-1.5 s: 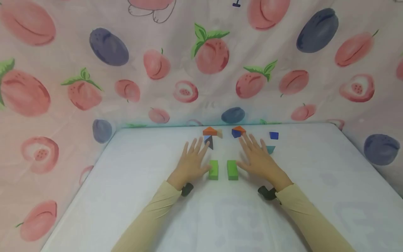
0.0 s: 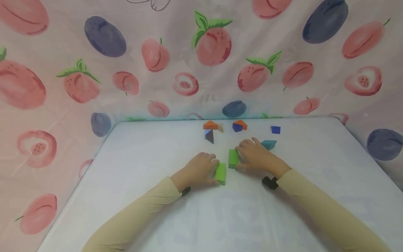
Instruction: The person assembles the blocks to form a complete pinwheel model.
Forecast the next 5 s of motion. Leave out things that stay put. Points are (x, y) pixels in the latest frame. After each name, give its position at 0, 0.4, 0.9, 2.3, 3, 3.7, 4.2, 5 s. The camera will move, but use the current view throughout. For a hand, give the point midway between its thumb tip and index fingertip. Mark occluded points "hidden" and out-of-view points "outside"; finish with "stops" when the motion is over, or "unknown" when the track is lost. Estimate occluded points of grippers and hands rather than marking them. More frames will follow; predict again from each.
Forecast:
green rectangular block: (221, 174) (226, 175) (228, 174) stops
left hand: (219, 173) (223, 173) (225, 172) (225, 171) (225, 174) (225, 174) (229, 169) (231, 172)
right hand: (237, 158) (233, 156) (232, 155) (231, 162) (233, 156) (232, 156) (234, 155) (236, 129)

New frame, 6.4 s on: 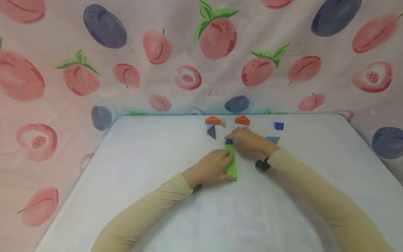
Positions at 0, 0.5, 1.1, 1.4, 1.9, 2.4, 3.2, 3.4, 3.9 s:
orange triangular block: (242, 120) (242, 120) (242, 120) (242, 120) (242, 120) (242, 120) (241, 121) (242, 124) (243, 131)
right hand: (231, 141) (231, 143) (230, 143) (230, 143) (230, 142) (229, 143) (242, 121) (245, 125) (246, 129)

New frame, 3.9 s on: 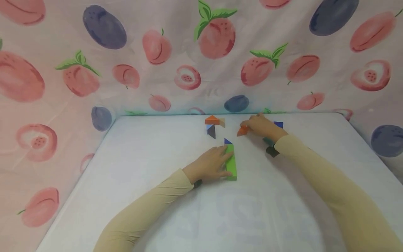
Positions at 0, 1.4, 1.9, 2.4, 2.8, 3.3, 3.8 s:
orange triangular block: (242, 131) (234, 140) (233, 140) (233, 141) (233, 140) (233, 140) (233, 143)
right hand: (246, 128) (238, 142) (236, 142) (236, 142) (236, 142) (234, 142) (234, 146)

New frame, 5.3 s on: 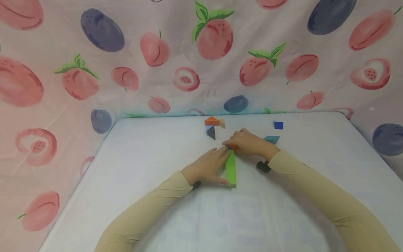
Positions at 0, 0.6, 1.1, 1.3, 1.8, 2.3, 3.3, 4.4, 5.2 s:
small dark blue triangular block: (278, 125) (278, 125) (278, 125) (278, 125) (278, 127) (283, 128) (284, 130) (245, 129) (231, 137)
right hand: (229, 148) (248, 135) (278, 131) (281, 129) (278, 128) (285, 129) (287, 130) (248, 130) (234, 138)

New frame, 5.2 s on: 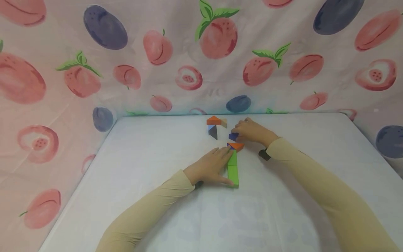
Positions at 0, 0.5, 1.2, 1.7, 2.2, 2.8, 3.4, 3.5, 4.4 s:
dark gray triangular block: (213, 132) (213, 132) (213, 132) (213, 132) (213, 132) (213, 132) (214, 133) (216, 132) (227, 130)
right hand: (236, 138) (240, 139) (234, 141) (232, 141) (232, 130) (220, 125) (217, 132) (218, 132) (229, 131)

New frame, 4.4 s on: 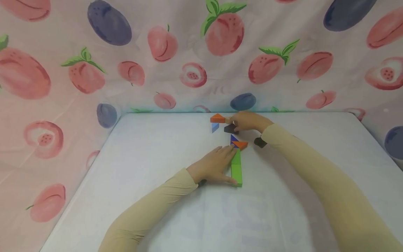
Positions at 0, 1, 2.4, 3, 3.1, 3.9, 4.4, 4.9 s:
right hand: (233, 129) (235, 132) (231, 135) (232, 140) (232, 140) (233, 139) (235, 139) (238, 140)

